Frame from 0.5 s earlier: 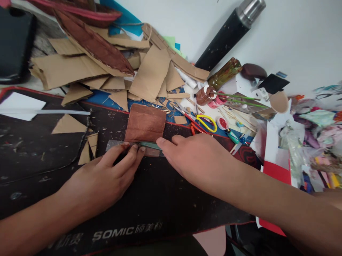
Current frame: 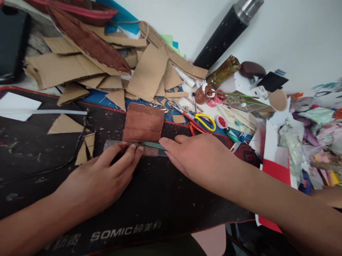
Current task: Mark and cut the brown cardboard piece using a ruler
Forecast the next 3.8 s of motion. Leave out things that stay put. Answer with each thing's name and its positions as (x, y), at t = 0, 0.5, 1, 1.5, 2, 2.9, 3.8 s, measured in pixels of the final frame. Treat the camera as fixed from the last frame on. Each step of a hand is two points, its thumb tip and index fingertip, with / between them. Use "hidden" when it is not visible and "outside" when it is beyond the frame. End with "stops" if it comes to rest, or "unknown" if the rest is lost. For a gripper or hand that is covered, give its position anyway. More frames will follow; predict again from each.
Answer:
dark green utility knife: (155, 146) (163, 147) (159, 147) (157, 146) (163, 147) (160, 129) (164, 129)
clear plastic ruler: (136, 149) (138, 149) (137, 149) (136, 149) (137, 149) (140, 149) (152, 154)
left hand: (122, 170)/(141, 156) (123, 169)/(142, 155) (121, 169)/(141, 157) (121, 171)/(143, 156) (122, 169)/(142, 155) (127, 159)/(141, 151) (117, 131)/(139, 123)
right hand: (173, 151)/(166, 146) (180, 153)/(171, 147) (174, 153)/(167, 145) (173, 152)/(165, 146) (179, 152)/(172, 148) (158, 137)/(154, 126) (160, 137)/(161, 133)

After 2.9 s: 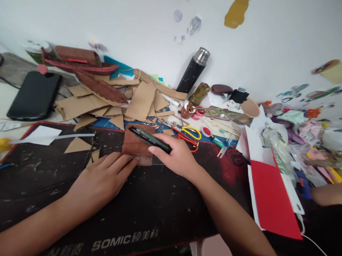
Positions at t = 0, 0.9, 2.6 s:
dark green utility knife: (151, 140) (155, 141) (163, 130)
clear plastic ruler: (137, 160) (147, 163) (145, 162)
brown painted cardboard square: (137, 144) (138, 146) (141, 155)
left hand: (125, 169)/(138, 162) (118, 146)/(135, 139) (126, 155)/(153, 141)
right hand: (149, 146)/(147, 139) (152, 147)/(153, 145) (161, 135)/(160, 137)

